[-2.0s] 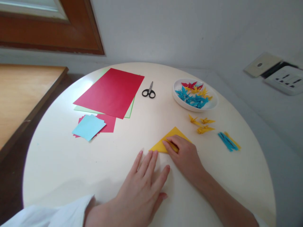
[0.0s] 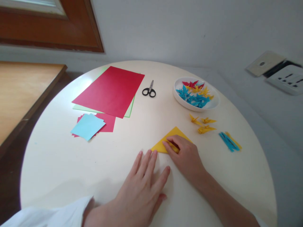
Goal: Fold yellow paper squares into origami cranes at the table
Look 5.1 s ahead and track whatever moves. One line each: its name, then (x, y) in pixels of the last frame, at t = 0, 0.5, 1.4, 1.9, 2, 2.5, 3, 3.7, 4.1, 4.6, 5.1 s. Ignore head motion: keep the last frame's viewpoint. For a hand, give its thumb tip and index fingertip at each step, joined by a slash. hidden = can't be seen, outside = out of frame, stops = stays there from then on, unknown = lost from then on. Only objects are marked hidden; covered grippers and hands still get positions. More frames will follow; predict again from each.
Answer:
yellow origami paper square: (169, 140) (170, 141) (170, 140) (170, 140) (170, 140) (169, 140) (170, 141) (169, 141) (167, 141) (173, 142) (176, 142)
left hand: (165, 192)/(169, 168) (165, 192)/(168, 168) (166, 193)/(170, 170) (164, 192)/(169, 169) (164, 190)/(168, 168) (166, 190)/(167, 167) (164, 185)/(166, 164) (165, 174)/(163, 151) (167, 171)/(166, 151) (171, 169)/(173, 152) (166, 166)/(168, 152)
right hand: (167, 141)/(165, 143) (169, 141)/(166, 141) (168, 141)/(165, 142) (168, 141)/(165, 142) (168, 141)/(165, 142) (168, 141)/(165, 141) (168, 141)/(167, 138) (167, 140)/(166, 135) (168, 141)/(165, 135) (182, 148)/(176, 141) (177, 162)/(165, 151)

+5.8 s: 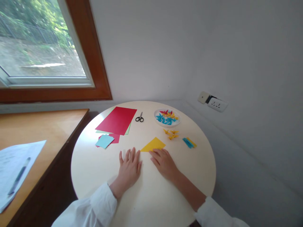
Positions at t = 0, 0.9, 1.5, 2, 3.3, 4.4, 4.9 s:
yellow origami paper square: (154, 145) (154, 145) (153, 146) (151, 151) (149, 103) (145, 102) (142, 112)
left hand: (139, 161)/(140, 151) (151, 163)/(150, 152) (148, 161)/(148, 151) (144, 160)/(147, 151) (138, 114)/(134, 109) (137, 106)/(138, 107) (135, 112)/(136, 107)
right hand: (153, 158)/(149, 152) (158, 156)/(154, 153) (158, 154)/(157, 146) (156, 154)/(155, 146) (148, 112)/(147, 108) (153, 107)/(151, 109) (152, 110)/(149, 107)

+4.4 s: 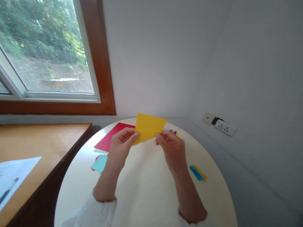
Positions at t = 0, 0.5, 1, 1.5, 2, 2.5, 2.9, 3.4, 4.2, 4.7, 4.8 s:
yellow origami paper square: (149, 127) (145, 138) (142, 142) (146, 129) stops
left hand: (139, 133)/(140, 133) (137, 137)/(139, 131) (140, 143)/(142, 134) (139, 136)/(141, 134) (141, 136)/(141, 137) (142, 136)/(138, 140) (142, 137)/(137, 140) (143, 137)/(137, 140) (145, 135)/(135, 132) stops
right hand: (156, 134)/(154, 135) (155, 137)/(152, 133) (152, 141)/(150, 136) (152, 136)/(149, 137) (153, 133)/(152, 135) (153, 134)/(155, 136) (154, 134)/(156, 136) (154, 134)/(156, 136) (154, 134)/(157, 136) stops

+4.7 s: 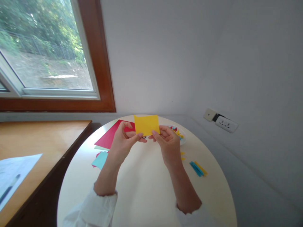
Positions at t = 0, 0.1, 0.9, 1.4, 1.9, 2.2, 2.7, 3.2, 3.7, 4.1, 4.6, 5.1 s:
yellow origami paper square: (147, 125) (147, 125) (147, 125) (147, 125) (146, 125) (147, 125) (145, 126) (141, 125) (146, 125) (147, 123) (147, 131) (145, 138)
left hand: (145, 132)/(132, 129) (145, 132)/(133, 129) (148, 134)/(136, 126) (148, 133)/(136, 125) (148, 133)/(136, 125) (147, 133)/(136, 125) (147, 134)/(133, 123) (145, 133)/(132, 121) (146, 133)/(133, 122) (140, 130)/(129, 121) (140, 130)/(129, 122) (142, 130)/(133, 124)
right hand: (152, 130)/(155, 128) (152, 130)/(155, 128) (149, 131)/(154, 126) (149, 132)/(152, 127) (148, 132)/(153, 127) (148, 132)/(152, 126) (148, 132)/(153, 127) (150, 130)/(154, 126) stops

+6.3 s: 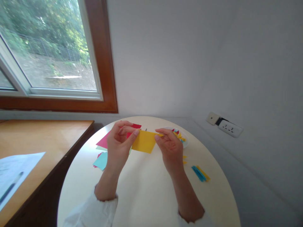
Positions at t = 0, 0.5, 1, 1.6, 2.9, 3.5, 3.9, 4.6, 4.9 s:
yellow origami paper square: (144, 141) (145, 142) (146, 143) (151, 137) (146, 141) (146, 140) (145, 142) (145, 146) (144, 144)
left hand: (139, 130)/(132, 126) (140, 129)/(140, 131) (144, 133)/(144, 134) (146, 135)/(145, 135) (143, 137)/(144, 139) (141, 136)/(141, 138) (142, 139)/(143, 141) (141, 139)/(144, 142) (139, 136)/(141, 139)
right hand: (155, 135)/(155, 132) (156, 135)/(154, 137) (151, 138)/(151, 137) (159, 133)/(157, 135) (153, 136)/(150, 137) (154, 136)/(150, 136) (147, 139)/(145, 138) (149, 140)/(147, 141) (154, 139)/(151, 140)

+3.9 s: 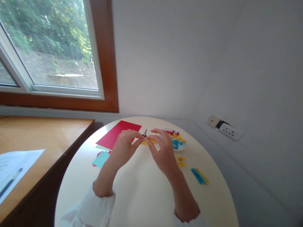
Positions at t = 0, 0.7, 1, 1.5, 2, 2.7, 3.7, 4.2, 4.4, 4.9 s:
yellow origami paper square: (146, 143) (146, 147) (145, 145) (144, 140) (146, 143) (143, 149) (150, 141) (145, 142) (145, 143) (146, 146)
left hand: (143, 139)/(144, 141) (142, 139)/(145, 142) (140, 136)/(142, 139) (139, 135)/(139, 137) (142, 138)/(143, 140) (141, 141)/(144, 144) (142, 134)/(142, 133) (142, 137)/(144, 143) stops
right hand: (149, 139)/(146, 138) (150, 140)/(148, 141) (155, 139)/(153, 140) (164, 135)/(162, 135) (153, 141)/(150, 142) (148, 142)/(146, 144) (158, 136)/(156, 139) (152, 138)/(149, 136) (150, 140)/(147, 139) (152, 141)/(150, 142)

